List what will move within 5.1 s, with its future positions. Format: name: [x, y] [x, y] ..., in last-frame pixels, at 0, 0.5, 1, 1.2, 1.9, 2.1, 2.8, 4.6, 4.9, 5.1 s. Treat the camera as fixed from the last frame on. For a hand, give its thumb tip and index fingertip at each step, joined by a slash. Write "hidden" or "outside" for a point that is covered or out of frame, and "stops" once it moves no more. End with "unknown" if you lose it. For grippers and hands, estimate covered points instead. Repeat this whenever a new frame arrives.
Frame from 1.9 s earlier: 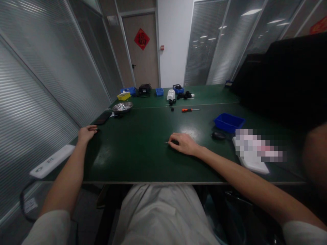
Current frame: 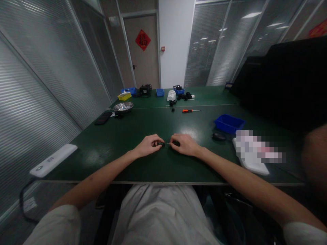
small black and green component: [159, 144] [160, 144] [160, 143] [160, 143] [160, 144] [160, 144] [160, 144] [91, 131] stops
left hand: [162, 147]/[165, 144] [163, 147]/[165, 145] [161, 145]/[164, 143] [161, 144]/[164, 143] [154, 138]/[160, 135] [152, 135]/[157, 124] [159, 144]/[165, 139] [92, 132]/[94, 131] [92, 132]/[93, 132] [93, 133]/[92, 133]

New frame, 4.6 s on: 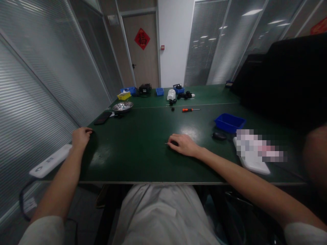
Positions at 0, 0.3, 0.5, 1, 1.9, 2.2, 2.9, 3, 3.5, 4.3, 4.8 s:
small black and green component: [90, 131] [92, 131] [92, 132] [95, 131] [159, 143] [160, 143] stops
left hand: [92, 132]/[93, 130] [92, 132]/[93, 132] [93, 132]/[92, 133] [95, 131]/[97, 131] [162, 144]/[163, 143] [162, 145]/[165, 143] [162, 144]/[164, 143] [162, 144]/[164, 142] [162, 144]/[164, 142] [164, 145]/[166, 145] [161, 140]/[161, 140]

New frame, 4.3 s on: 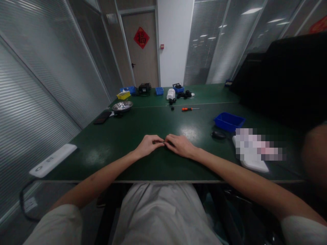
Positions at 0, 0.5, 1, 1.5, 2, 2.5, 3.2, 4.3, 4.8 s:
small black and green component: [161, 142] [162, 143] [162, 142] [154, 138] [95, 129] [95, 130] [94, 129] [95, 130] [96, 129]
left hand: [164, 144]/[165, 144] [160, 139]/[161, 139] [163, 144]/[166, 139] [153, 139]/[156, 136] [97, 131]/[97, 128] [95, 130]/[96, 129] stops

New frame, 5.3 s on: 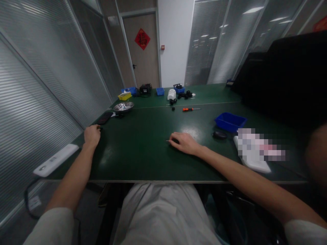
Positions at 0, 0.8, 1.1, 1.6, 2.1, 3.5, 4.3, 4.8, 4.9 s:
small black and green component: [101, 129] [161, 140] [161, 142] [161, 141] [162, 142] [160, 142] [97, 131] stops
left hand: [103, 129]/[105, 126] [162, 143]/[165, 138] [162, 143]/[165, 142] [162, 142]/[164, 141] [163, 143]/[165, 142] [162, 144]/[164, 142] [100, 133]/[98, 131] stops

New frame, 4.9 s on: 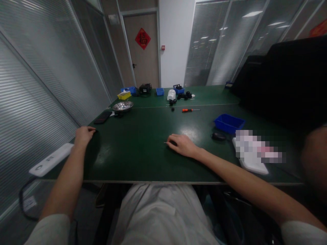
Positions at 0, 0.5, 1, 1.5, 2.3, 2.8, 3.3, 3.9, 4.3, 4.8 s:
small black and green component: [95, 131] [95, 130] [95, 130] [133, 129] [161, 142] [161, 141] [161, 142] [161, 142] [161, 143] [155, 140]
left hand: [95, 132]/[95, 130] [94, 132]/[95, 130] [94, 131]/[94, 131] [132, 131]/[134, 130] [162, 144]/[164, 142] [162, 143]/[164, 141] [164, 146]/[165, 144] [162, 141]/[162, 140] [164, 147]/[166, 143] [157, 141]/[159, 139]

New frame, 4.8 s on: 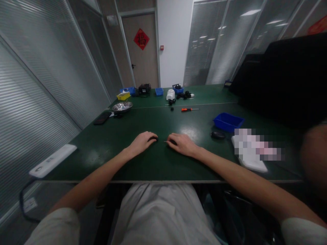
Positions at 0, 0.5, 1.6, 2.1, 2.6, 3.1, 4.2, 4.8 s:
small black and green component: [155, 140] [95, 131] [91, 133] hidden hidden hidden [160, 143] [161, 143]
left hand: [156, 141]/[159, 139] [97, 130]/[97, 130] [91, 133]/[91, 133] [92, 133]/[91, 134] [94, 132]/[91, 133] [96, 132]/[94, 132] [161, 144]/[163, 142] [161, 144]/[163, 142]

